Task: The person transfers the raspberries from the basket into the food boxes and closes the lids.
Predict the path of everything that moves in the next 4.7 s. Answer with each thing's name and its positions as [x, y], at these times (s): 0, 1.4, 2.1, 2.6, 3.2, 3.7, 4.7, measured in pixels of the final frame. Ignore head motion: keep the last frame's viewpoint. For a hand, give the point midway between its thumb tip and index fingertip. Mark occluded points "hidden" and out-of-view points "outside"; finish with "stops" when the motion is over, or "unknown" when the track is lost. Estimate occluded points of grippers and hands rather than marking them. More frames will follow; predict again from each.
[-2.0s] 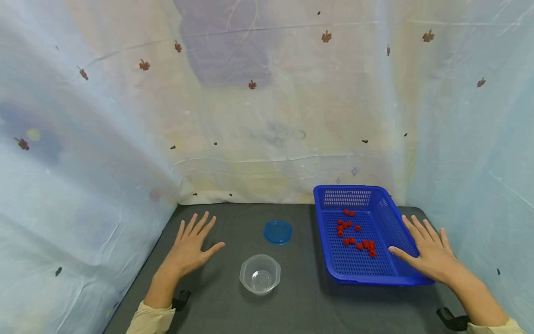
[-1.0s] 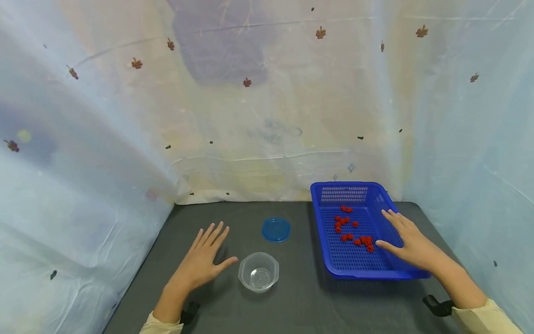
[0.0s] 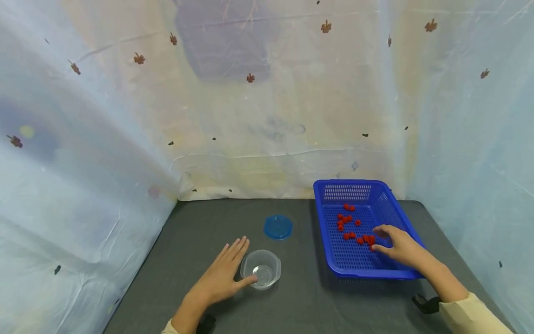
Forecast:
red raspberry: hidden [372, 248] [375, 252] [371, 246] [354, 233] [333, 236] [292, 251]
left hand: [249, 261] [256, 269] [256, 269] [257, 269] [259, 268] stops
right hand: [370, 242] [370, 251] [372, 256] [370, 251] [351, 237] [330, 240] [287, 256]

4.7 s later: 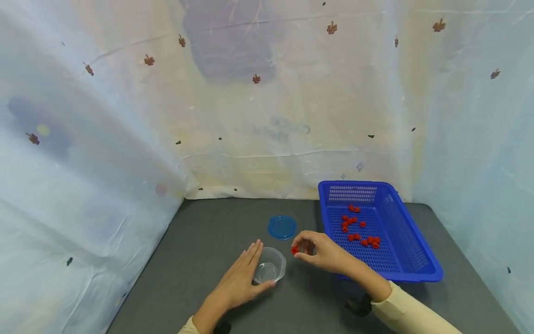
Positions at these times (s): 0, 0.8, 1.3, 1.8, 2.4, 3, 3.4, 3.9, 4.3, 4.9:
red raspberry: [295, 250] [275, 257] [275, 275] stops
right hand: [290, 255] [271, 262] [272, 261] [285, 257] [308, 244] [329, 239] [341, 233] [356, 231] [365, 234] [372, 241]

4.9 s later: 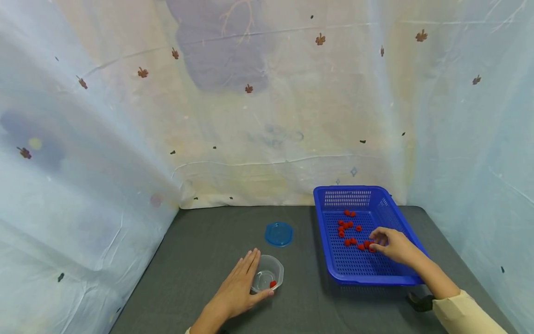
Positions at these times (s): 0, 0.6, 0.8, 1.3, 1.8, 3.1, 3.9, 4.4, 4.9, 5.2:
red raspberry: [371, 249] [371, 249] [371, 249] [372, 248] [373, 252] [361, 238] [338, 238] [321, 245] [305, 254] [296, 261]
right hand: [368, 245] [370, 250] [370, 251] [370, 252] [371, 257] [357, 241] [335, 242] [318, 248] [301, 258] [291, 265]

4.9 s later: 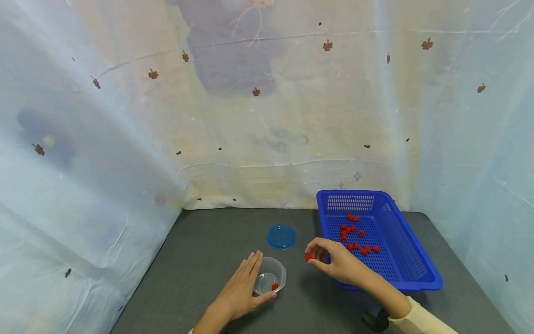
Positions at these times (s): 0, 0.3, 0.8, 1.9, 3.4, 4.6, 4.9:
red raspberry: [309, 257] [299, 263] [283, 272] [258, 284] stops
right hand: [304, 261] [294, 267] [277, 275] [271, 278] [301, 256] [354, 239] [361, 240]

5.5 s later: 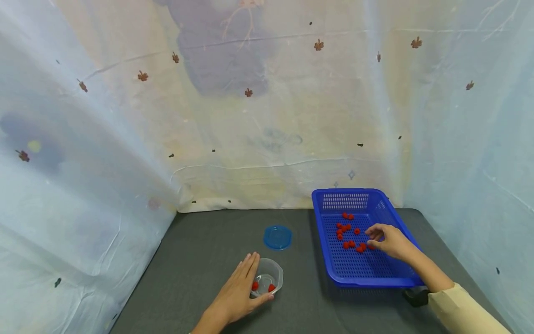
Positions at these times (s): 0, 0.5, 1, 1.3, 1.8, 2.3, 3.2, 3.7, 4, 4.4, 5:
red raspberry: [370, 247] [371, 246] [371, 246] [371, 246] [371, 248] [368, 235] [355, 227] [338, 230] [329, 234] [318, 240] [299, 251]
right hand: [366, 241] [369, 244] [370, 248] [370, 250] [370, 250] [366, 240] [352, 233] [336, 235] [327, 238] [315, 243] [295, 255]

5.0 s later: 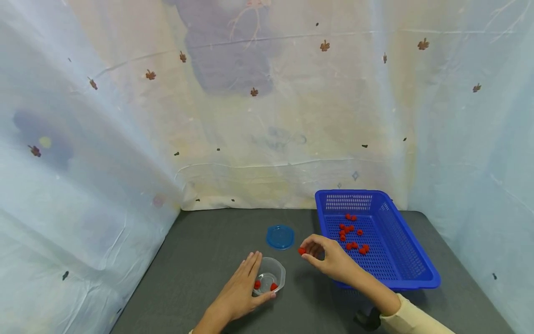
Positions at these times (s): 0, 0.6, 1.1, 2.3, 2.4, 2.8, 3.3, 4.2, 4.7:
red raspberry: [302, 250] [284, 261] [261, 276] stops
right hand: [298, 255] [280, 266] [270, 271] [290, 257] [293, 255] [304, 248] [324, 242] [355, 238] [362, 244]

